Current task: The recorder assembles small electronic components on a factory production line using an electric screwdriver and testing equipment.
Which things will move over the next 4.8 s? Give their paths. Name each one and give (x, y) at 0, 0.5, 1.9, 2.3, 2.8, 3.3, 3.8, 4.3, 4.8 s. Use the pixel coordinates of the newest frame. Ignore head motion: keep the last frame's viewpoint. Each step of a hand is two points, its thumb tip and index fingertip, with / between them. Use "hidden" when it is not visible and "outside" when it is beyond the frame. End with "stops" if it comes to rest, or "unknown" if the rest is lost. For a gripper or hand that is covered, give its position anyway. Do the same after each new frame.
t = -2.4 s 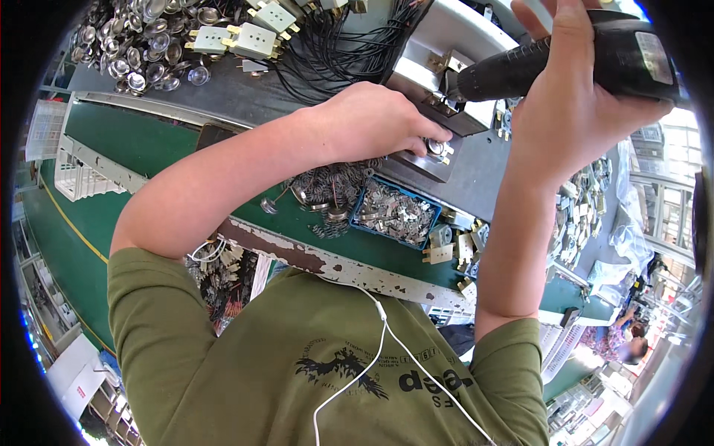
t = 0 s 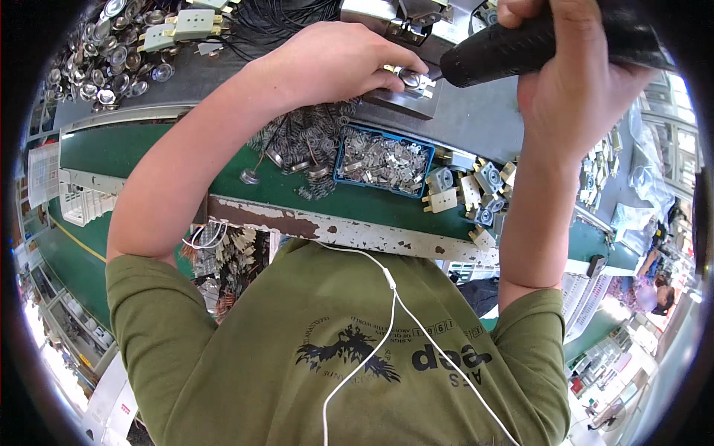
black electric screwdriver: (552, 36) (530, 28) (572, 62) (571, 6) outside outside outside outside (439, 18)
left hand: (395, 86)/(414, 68) (396, 89)/(413, 71) (383, 167)/(383, 165) (389, 174)/(394, 166) (392, 174)/(403, 167) (390, 157)/(403, 149) (387, 89)/(383, 82) (380, 92)/(378, 81) (388, 85)/(384, 74)

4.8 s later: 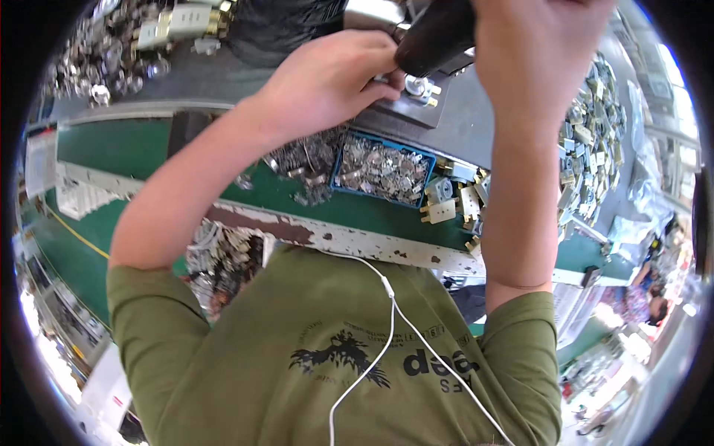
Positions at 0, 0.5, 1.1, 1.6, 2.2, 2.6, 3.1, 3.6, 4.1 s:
black electric screwdriver: (446, 28) (500, 6) (441, 27) (497, 10) (500, 7) (495, 11) (536, 42) (557, 16) outside
thermostat switch with round metal cap: (416, 87) (416, 87) (411, 85) (414, 88) (415, 86) (413, 86) (411, 91) (401, 108) (340, 50)
left hand: (388, 92)/(384, 80) (386, 97)/(387, 89) (388, 92)/(369, 71) (390, 93)/(391, 73) (390, 94)/(393, 70) (387, 94)/(389, 71) (388, 102)/(391, 80) (376, 113)/(405, 92) (318, 72)/(332, 19)

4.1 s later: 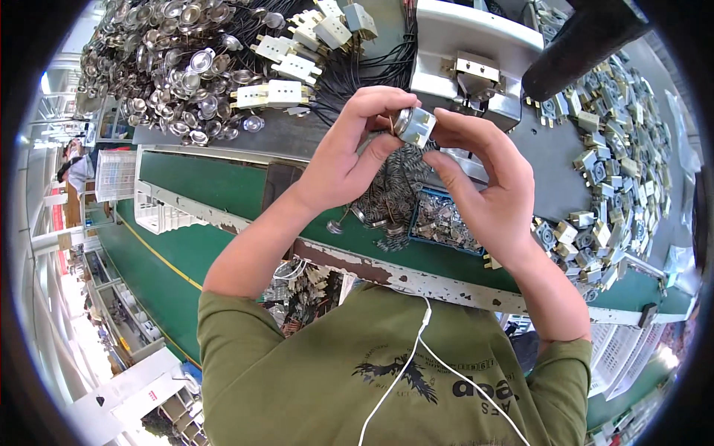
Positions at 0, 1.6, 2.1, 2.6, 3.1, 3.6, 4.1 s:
black electric screwdriver: (586, 39) hidden (605, 83) (590, 102) (586, 98) stops
thermostat switch with round metal cap: (414, 126) (476, 151) (478, 150) stops
left hand: (398, 141)/(405, 98) (467, 159)/(476, 137) (467, 160)/(477, 138) (469, 158)/(479, 138) stops

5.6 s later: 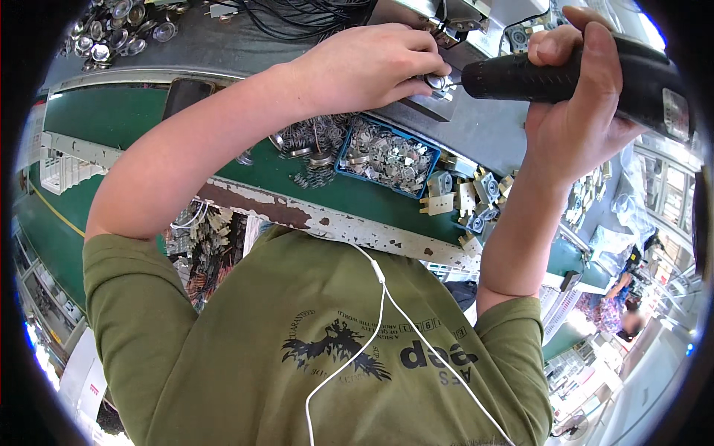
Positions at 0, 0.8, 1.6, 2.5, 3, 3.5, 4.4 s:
black electric screwdriver: (580, 80) (593, 80) (579, 77) (653, 160) (661, 180) (661, 138) (644, 137)
left hand: (425, 91)/(442, 70) (424, 91)/(440, 71) (423, 90)/(444, 72) (445, 110)/(448, 98) unknown

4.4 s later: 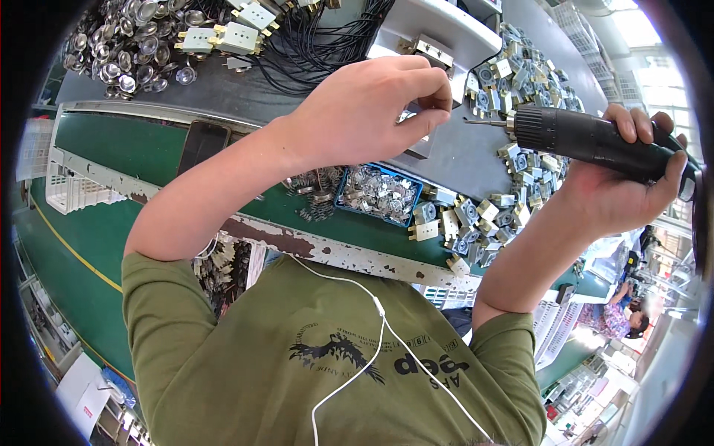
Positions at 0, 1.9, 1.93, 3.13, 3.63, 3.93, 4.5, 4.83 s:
black electric screwdriver: (597, 139) (549, 52) (545, 48) (584, 87) (568, 69) (565, 70) (557, 61) (475, 58)
left hand: (436, 117)/(433, 109) (374, 203)/(373, 201) (374, 204)/(374, 201) (384, 205)/(400, 200) (386, 205)/(398, 200) (385, 205)/(394, 200) (382, 205)/(391, 199) (369, 201)/(386, 197)
right hand: (683, 174)/(671, 139) outside outside (608, 54)/(653, 58) (582, 34)/(602, 29) (579, 35)/(627, 40) (568, 24)/(627, 30) outside

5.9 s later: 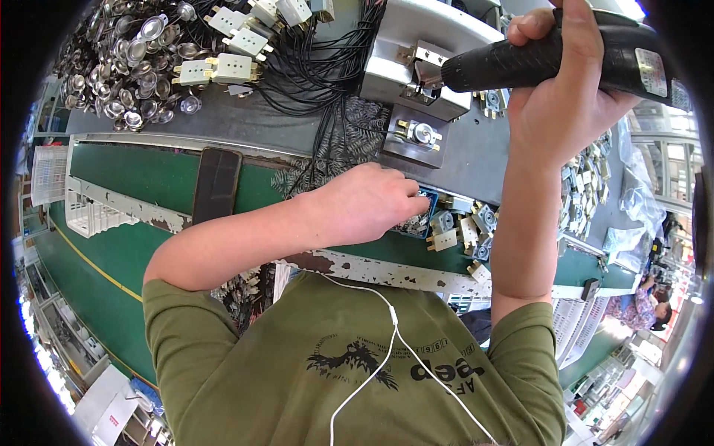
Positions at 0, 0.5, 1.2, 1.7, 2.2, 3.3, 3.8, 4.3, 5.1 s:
black electric screwdriver: (558, 58) (561, 58) (557, 64) (583, 71) (580, 70) (573, 72) (543, 64) (566, 66) (583, 73)
left hand: (395, 215)/(403, 208) (396, 214)/(404, 207) (399, 215)/(409, 208) (396, 217)/(414, 208) (396, 215)/(414, 208) (401, 227)/(402, 223) (400, 225)/(404, 218) (400, 225)/(404, 218) (401, 231)/(398, 225)

